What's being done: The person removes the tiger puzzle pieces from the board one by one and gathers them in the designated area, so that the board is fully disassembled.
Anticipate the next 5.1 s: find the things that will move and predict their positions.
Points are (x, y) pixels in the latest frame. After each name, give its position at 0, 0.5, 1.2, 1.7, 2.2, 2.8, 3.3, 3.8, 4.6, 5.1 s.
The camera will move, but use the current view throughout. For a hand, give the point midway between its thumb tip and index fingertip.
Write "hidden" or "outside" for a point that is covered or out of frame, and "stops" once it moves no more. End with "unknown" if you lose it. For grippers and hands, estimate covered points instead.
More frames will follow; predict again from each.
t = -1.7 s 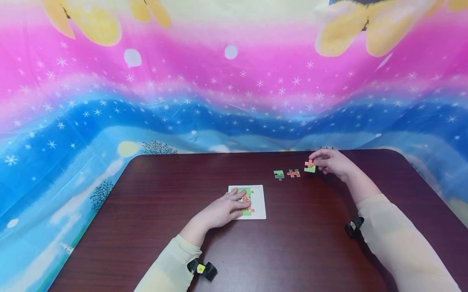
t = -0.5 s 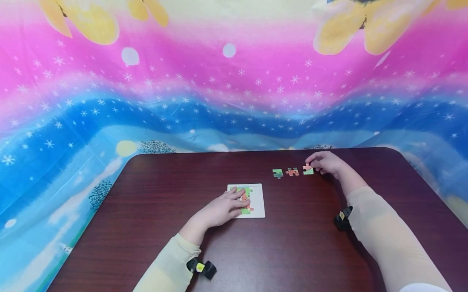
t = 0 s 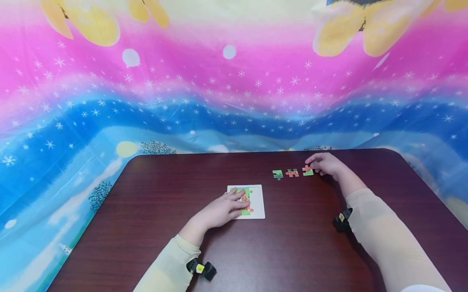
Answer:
right hand: (311, 164) (311, 164) (310, 162) (302, 159) (293, 162) (282, 165) (268, 171) (261, 178) (256, 186) (256, 188)

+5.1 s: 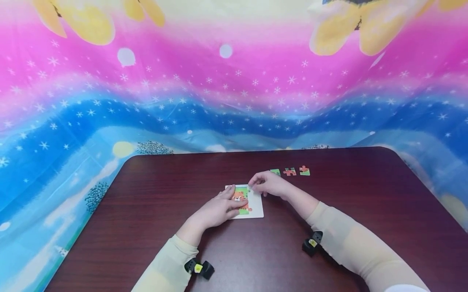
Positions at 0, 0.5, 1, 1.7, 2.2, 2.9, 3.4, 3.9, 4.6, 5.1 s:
green edge puzzle piece with orange tab: (242, 191) (242, 191) (242, 191) (242, 191) (242, 191) (241, 189) (241, 189) (242, 189) (245, 180) (254, 178)
right hand: (253, 188) (254, 189) (253, 191) (253, 191) (253, 191) (252, 191) (250, 191) (252, 189) (255, 181) (265, 179)

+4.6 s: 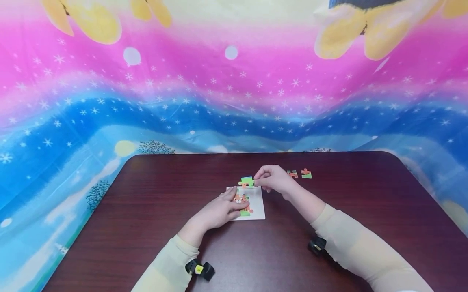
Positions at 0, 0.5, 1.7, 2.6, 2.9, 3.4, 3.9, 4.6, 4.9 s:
green edge puzzle piece with orange tab: (246, 182) (256, 179) (278, 182) (279, 188) stops
right hand: (257, 183) (267, 181) (289, 184) (289, 188) (289, 188) (289, 188) stops

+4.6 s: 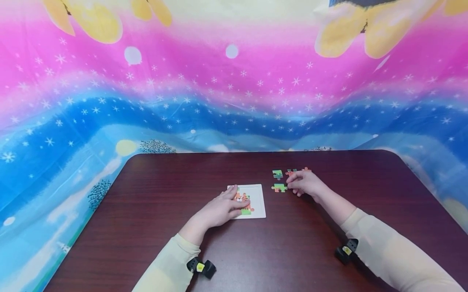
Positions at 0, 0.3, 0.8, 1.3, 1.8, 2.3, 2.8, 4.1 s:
right hand: (290, 185) (289, 183) (288, 178) (283, 178) (274, 178) (264, 181) (257, 186) (251, 195)

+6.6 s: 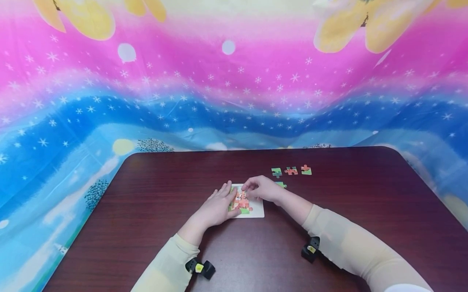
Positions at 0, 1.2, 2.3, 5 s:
orange tiger face puzzle piece: (243, 200) (243, 199) (243, 196) (299, 176)
right hand: (247, 195) (247, 194) (246, 191) (303, 171)

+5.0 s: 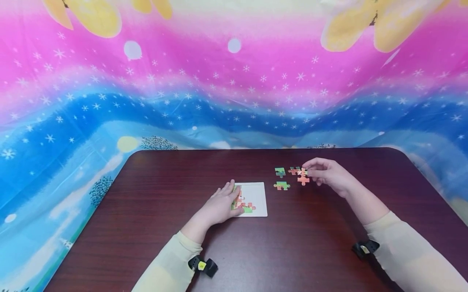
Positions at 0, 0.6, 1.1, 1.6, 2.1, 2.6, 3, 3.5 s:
orange tiger face puzzle piece: (303, 176) (300, 183) stops

